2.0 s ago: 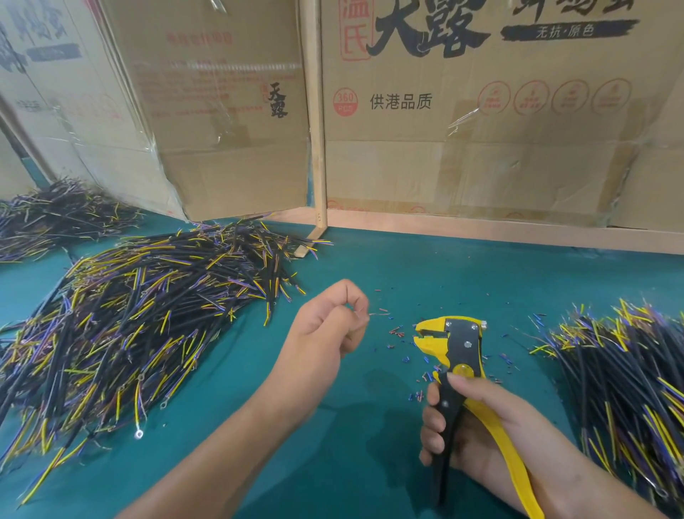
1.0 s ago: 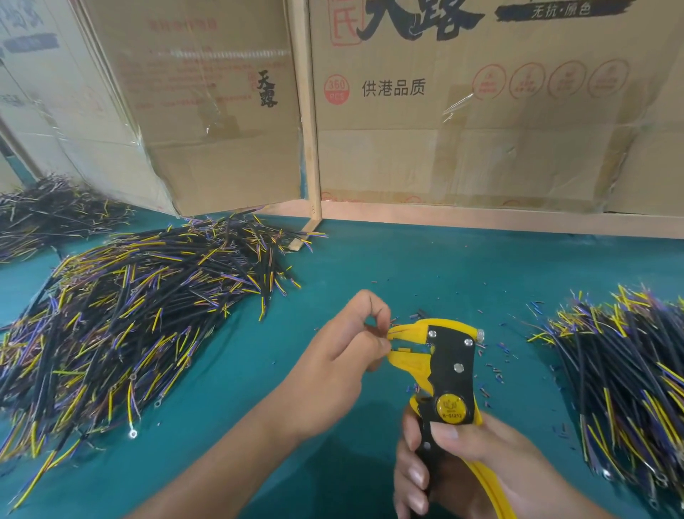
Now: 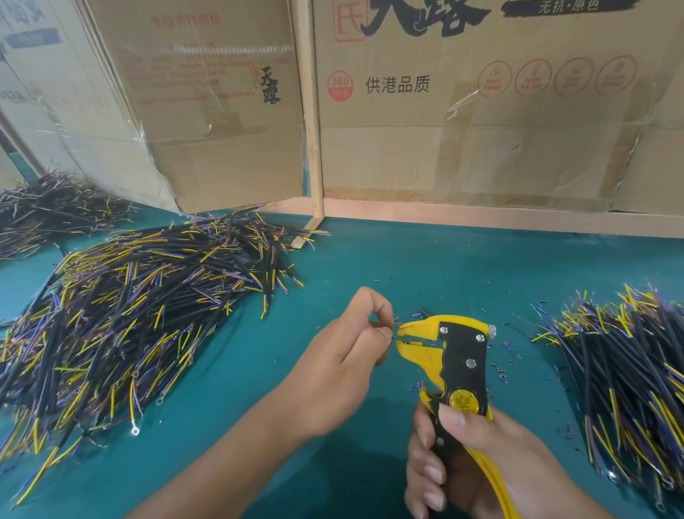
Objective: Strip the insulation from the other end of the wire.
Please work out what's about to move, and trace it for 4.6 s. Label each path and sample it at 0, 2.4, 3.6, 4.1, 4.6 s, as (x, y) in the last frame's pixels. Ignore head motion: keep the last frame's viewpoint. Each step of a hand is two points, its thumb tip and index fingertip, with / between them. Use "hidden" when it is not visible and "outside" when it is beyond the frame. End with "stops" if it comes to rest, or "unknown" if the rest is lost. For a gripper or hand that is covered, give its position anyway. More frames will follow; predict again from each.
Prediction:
yellow and black wire stripper: (463, 405) (452, 404) (486, 376) (479, 373) (472, 371)
black sleeved wire with colored leads: (376, 326) (342, 345) (330, 335) (362, 327) (364, 340)
left hand: (381, 329)/(386, 331) (400, 367)/(388, 331) (388, 345)/(373, 318) (362, 333)/(385, 323) (380, 336)/(373, 351)
right hand: (435, 428)/(421, 438) (418, 416)/(394, 431) (456, 370)/(461, 416) unknown

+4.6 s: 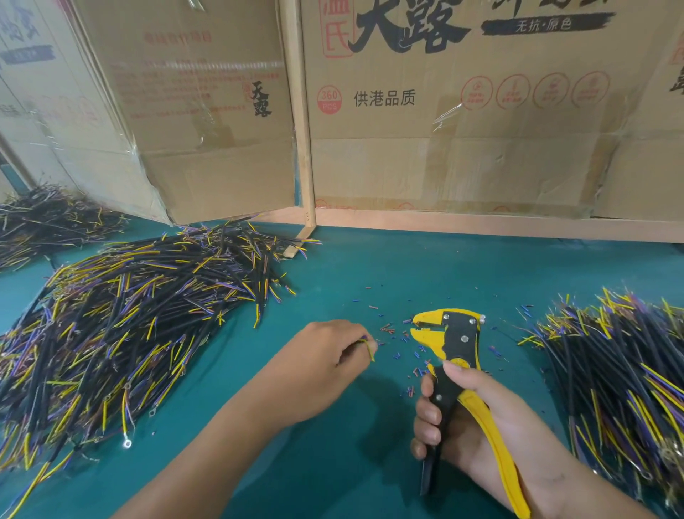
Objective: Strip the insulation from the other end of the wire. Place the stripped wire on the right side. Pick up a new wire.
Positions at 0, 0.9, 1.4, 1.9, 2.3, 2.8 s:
yellow and black wire stripper: (457, 375) (459, 392) (458, 385) (457, 379) stops
black sleeved wire with colored leads: (355, 347) (533, 322) hidden hidden hidden hidden
left hand: (370, 342)/(363, 358) (523, 247)/(562, 273) (591, 340)/(558, 362) (489, 290)/(464, 299) (268, 291)/(271, 275) (261, 278)/(260, 276)

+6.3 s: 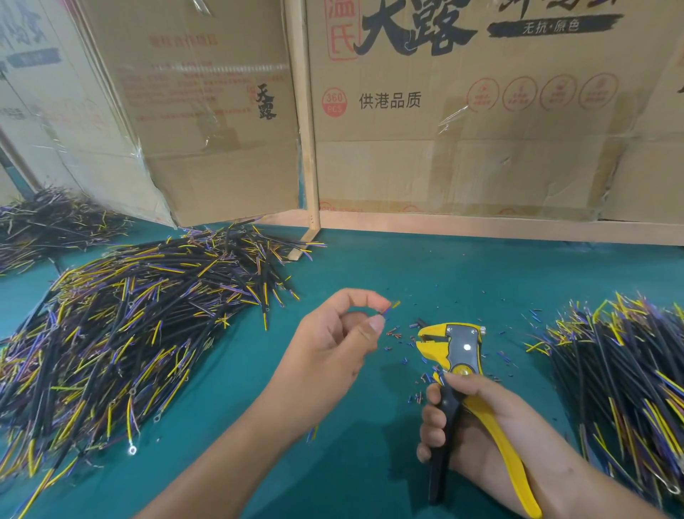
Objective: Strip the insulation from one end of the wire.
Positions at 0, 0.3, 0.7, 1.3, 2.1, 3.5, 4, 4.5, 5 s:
black sleeved wire with colored leads: (353, 342) (357, 326) (375, 334) (375, 333) (369, 329) (371, 351) (373, 353) hidden hidden
left hand: (376, 317)/(388, 317) (380, 312)/(380, 319) (378, 315)/(390, 315) (384, 321)/(389, 317) (388, 323)/(402, 338) (384, 356)/(392, 345) (385, 353)/(401, 346) unknown

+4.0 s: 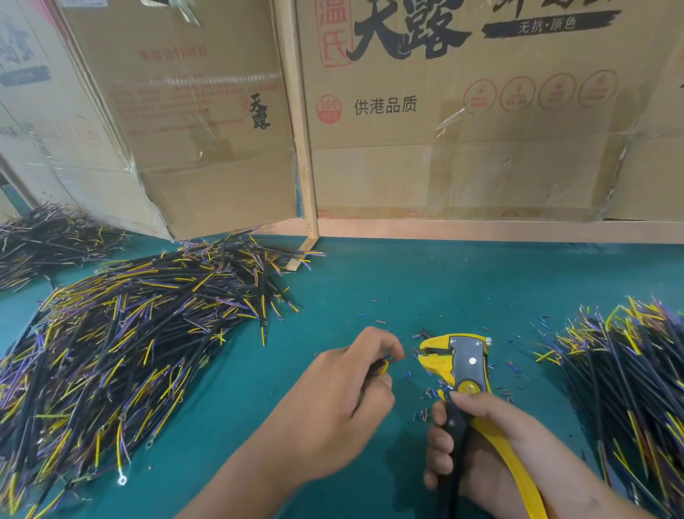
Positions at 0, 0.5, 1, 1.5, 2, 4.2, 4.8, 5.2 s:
yellow and black wire stripper: (468, 395) hidden hidden hidden (472, 426) (481, 425) (485, 417) (478, 419)
black sleeved wire with colored leads: (373, 371) hidden hidden hidden (363, 380) (368, 389) (367, 385) (348, 356)

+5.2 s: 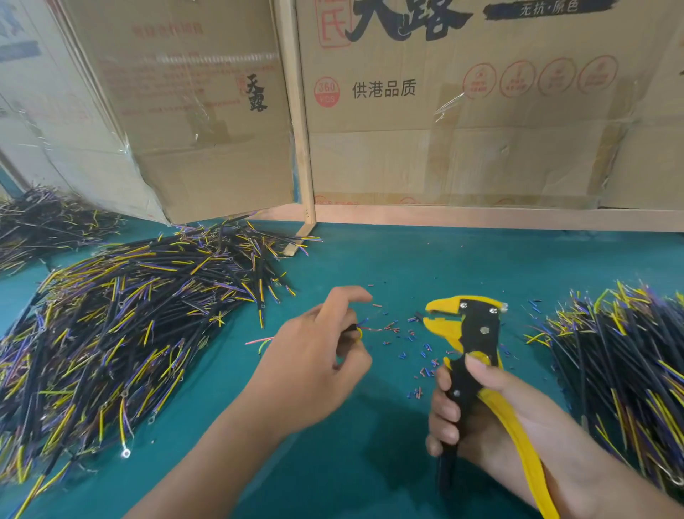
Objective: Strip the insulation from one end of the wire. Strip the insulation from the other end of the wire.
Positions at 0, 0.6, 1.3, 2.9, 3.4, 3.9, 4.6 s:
yellow and black wire stripper: (469, 393) (458, 396) (473, 405) hidden hidden (490, 362) (481, 367)
black sleeved wire with colored leads: (345, 335) (359, 342) (357, 341) (527, 299) hidden hidden hidden
left hand: (358, 341)/(373, 303) (375, 347)/(386, 303) (373, 346)/(386, 298) (567, 270)/(563, 335) unknown

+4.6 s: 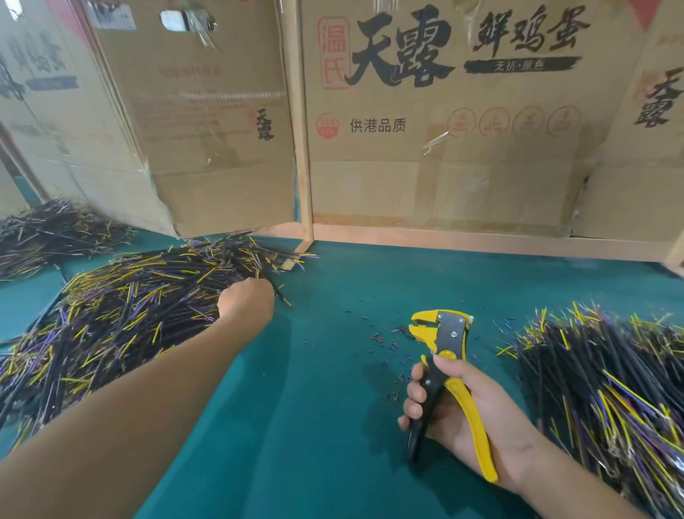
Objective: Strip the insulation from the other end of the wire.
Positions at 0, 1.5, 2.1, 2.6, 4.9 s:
black sleeved wire with colored leads: hidden (326, 355) (325, 384) (334, 331) hidden
left hand: (254, 307)/(256, 306) (288, 293)/(287, 313) (329, 379)/(326, 372) (335, 334)/(339, 316) unknown

